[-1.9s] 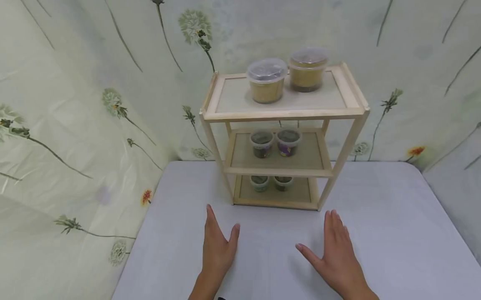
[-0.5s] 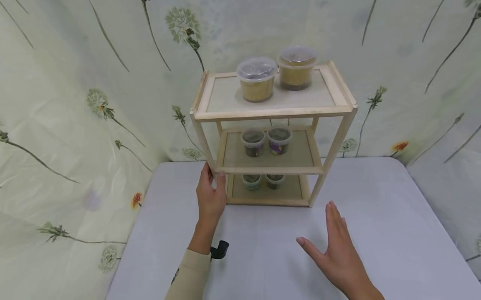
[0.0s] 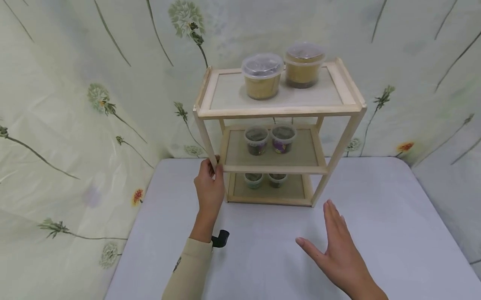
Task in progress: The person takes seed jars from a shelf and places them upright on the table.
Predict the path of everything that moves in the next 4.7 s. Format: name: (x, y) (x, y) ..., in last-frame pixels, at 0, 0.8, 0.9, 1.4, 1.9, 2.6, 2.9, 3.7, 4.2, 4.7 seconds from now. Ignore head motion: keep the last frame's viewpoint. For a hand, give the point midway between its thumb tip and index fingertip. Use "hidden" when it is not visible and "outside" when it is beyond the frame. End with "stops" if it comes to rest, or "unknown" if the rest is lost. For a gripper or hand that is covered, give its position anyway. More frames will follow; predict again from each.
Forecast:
right hand: (320, 218) (315, 214) (317, 212) (327, 199) (347, 167) (354, 109) (349, 82) (318, 63) stops

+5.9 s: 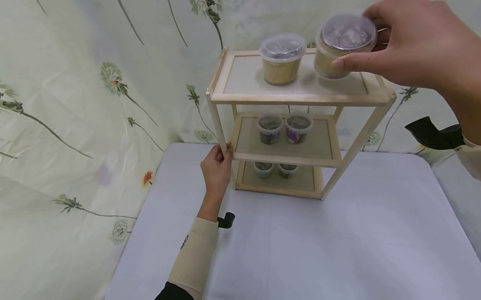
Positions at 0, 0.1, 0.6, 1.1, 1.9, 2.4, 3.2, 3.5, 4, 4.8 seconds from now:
clear lidded tub of yellow seeds: (343, 47) (345, 48) (353, 58) (363, 77) (372, 130) (382, 145) (381, 167) (379, 176) (375, 196) (363, 214)
right hand: (352, 52) (353, 54) (365, 64) (372, 83) (376, 136) (387, 150) (389, 170) (388, 177) (384, 193) (370, 212)

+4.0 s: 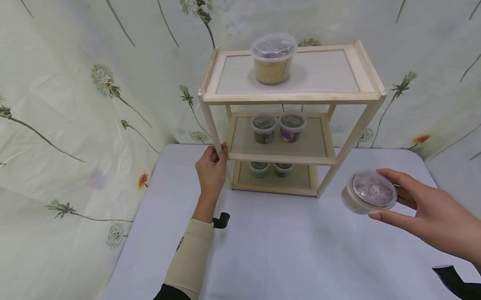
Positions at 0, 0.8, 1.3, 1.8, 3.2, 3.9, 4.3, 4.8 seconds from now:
clear lidded tub of yellow seeds: (369, 193) (357, 212) (351, 222) (347, 233) (353, 240) (349, 239) stops
right hand: (377, 190) (365, 209) (356, 219) (353, 228) (359, 237) (358, 224) (358, 210) (357, 181)

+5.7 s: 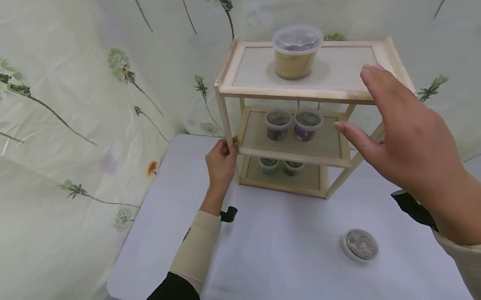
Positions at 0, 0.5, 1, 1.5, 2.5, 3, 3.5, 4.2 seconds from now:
clear lidded tub of yellow seeds: (296, 52) (296, 52) (295, 52) (292, 52) (320, 45) (331, 84) (344, 126) (336, 180)
right hand: (353, 102) (338, 61) (309, 56) (302, 49) (327, 44) unknown

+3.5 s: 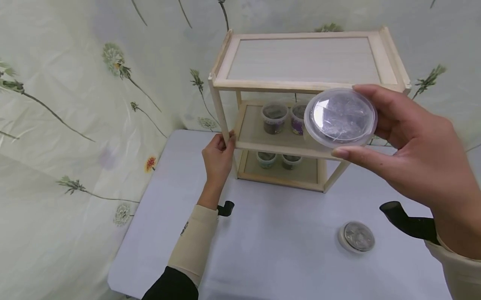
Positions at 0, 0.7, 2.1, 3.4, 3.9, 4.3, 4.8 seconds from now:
clear lidded tub of yellow seeds: (339, 119) (333, 174) (330, 220) (324, 231) stops
right hand: (349, 128) (342, 178) (334, 217) (330, 228) stops

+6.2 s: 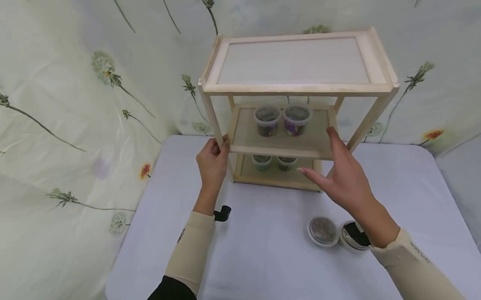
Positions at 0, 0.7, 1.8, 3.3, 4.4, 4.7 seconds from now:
small purple-labeled jar of dark seeds: (297, 120) (296, 119) (300, 119) (308, 144) (299, 206) (295, 217)
right hand: (321, 150) (304, 119) (305, 116) (312, 145) (300, 203) (298, 212)

